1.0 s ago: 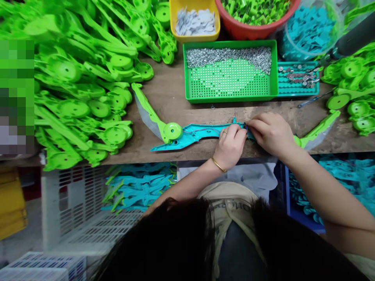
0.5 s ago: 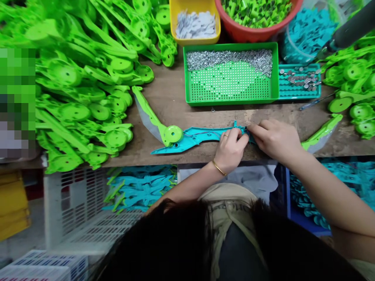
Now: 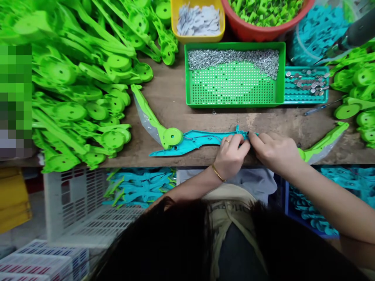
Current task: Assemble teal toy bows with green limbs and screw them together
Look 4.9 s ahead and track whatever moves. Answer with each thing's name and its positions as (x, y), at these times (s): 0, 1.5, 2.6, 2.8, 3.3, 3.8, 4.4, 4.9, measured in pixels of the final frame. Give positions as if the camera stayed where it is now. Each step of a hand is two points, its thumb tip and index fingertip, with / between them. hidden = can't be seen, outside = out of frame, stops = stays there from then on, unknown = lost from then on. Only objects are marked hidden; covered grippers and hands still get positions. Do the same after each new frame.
left hand: (248, 144)/(246, 146) (252, 145)/(246, 145) (256, 139)/(253, 138) (257, 139)/(252, 138) (255, 138)/(249, 140) stops
right hand: (254, 140)/(250, 136) (266, 140)/(260, 135) (272, 149)/(270, 147) (270, 150)/(269, 148) (266, 140)/(262, 139) (270, 138)/(267, 137) (279, 151)/(278, 148) (280, 153)/(276, 153)

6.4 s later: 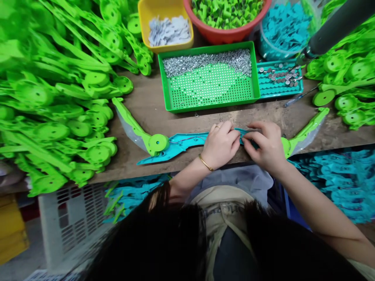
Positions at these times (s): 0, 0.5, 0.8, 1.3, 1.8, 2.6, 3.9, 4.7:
left hand: (239, 136)/(237, 138) (239, 135)/(238, 135) (236, 136)/(239, 137) (234, 136)/(236, 138) (233, 143)/(231, 142) (239, 142)/(238, 139) (208, 151)/(212, 145) (209, 150)/(214, 146)
right hand: (244, 139)/(242, 139) (245, 136)/(242, 136) (245, 136)/(242, 136) (245, 134)/(245, 136) (253, 150)/(251, 145) (255, 155)/(253, 147) (231, 156)/(229, 152) (233, 149)/(228, 142)

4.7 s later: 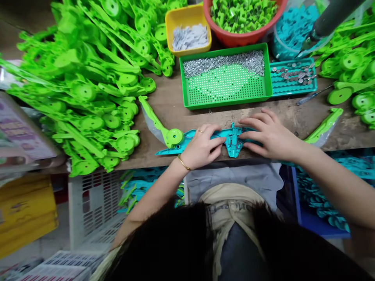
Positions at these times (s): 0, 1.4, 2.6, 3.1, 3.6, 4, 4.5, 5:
left hand: (221, 145)/(226, 141) (243, 136)/(242, 135) (244, 135)/(246, 130) (243, 135)/(242, 128) (243, 134)/(243, 128) (244, 136)/(246, 132) (249, 135)/(252, 131) (248, 137)/(252, 135)
right hand: (244, 144)/(239, 138) (248, 137)/(242, 127) (248, 134)/(247, 128) (248, 132)/(244, 129) (249, 133)/(246, 130) (255, 134)/(253, 129) (256, 137)/(254, 137) (257, 134)/(255, 137)

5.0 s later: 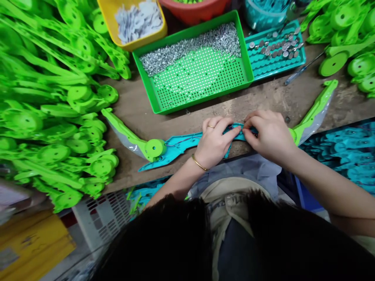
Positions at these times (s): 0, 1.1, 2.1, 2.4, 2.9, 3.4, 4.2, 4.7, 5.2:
left hand: (236, 134)/(240, 129) (234, 134)/(239, 130) (235, 134)/(239, 131) (245, 138)/(249, 130) (245, 141)/(246, 136) (247, 143)/(247, 135) (248, 144)/(247, 132) (247, 143)/(246, 138) (248, 142)/(247, 138)
right hand: (245, 128)/(244, 130) (245, 131)/(242, 131) (257, 133)/(257, 129) (261, 140)/(258, 136) (259, 152)/(253, 144) (267, 146)/(267, 139) (266, 144)/(265, 140) (260, 139)/(259, 135) (259, 139)/(258, 136)

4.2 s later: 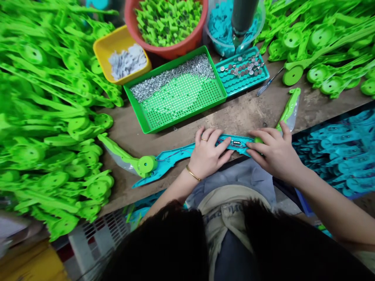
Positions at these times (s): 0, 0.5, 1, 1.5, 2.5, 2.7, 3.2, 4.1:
left hand: (232, 151)/(230, 141) (230, 151)/(230, 146) (231, 149)/(230, 146) (230, 147)/(230, 148) (170, 157)/(174, 154) (206, 152)/(206, 149) (213, 139)/(216, 140) (173, 163)/(171, 156)
right hand: (248, 150)/(247, 146) (242, 146)/(242, 142) (240, 146)/(241, 143) (240, 145)/(240, 144) (224, 145)/(222, 143) (218, 142)/(219, 141) (219, 132)/(222, 130) (201, 149)/(202, 144)

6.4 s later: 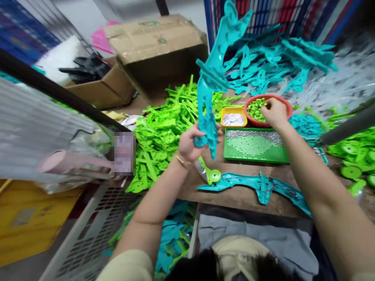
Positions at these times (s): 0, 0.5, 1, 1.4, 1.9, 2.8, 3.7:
teal bow shell half: (211, 76) (201, 98) (207, 95) (197, 126) (196, 205) (241, 234) (266, 183)
small green plastic clip: (265, 105) (225, 147) (223, 149) (255, 166) (262, 223) outside hidden
left hand: (206, 127)/(217, 113) (203, 131)/(218, 135) (208, 133)/(221, 133) (140, 121)/(168, 107) (144, 162)/(156, 151) (204, 167)/(230, 171) (202, 176)/(198, 173)
right hand: (260, 109)/(258, 106) (226, 153)/(225, 149) (223, 152)/(222, 151) (245, 163)/(250, 174) (269, 111)/(271, 105) (224, 164)/(222, 163) (297, 203)/(287, 182)

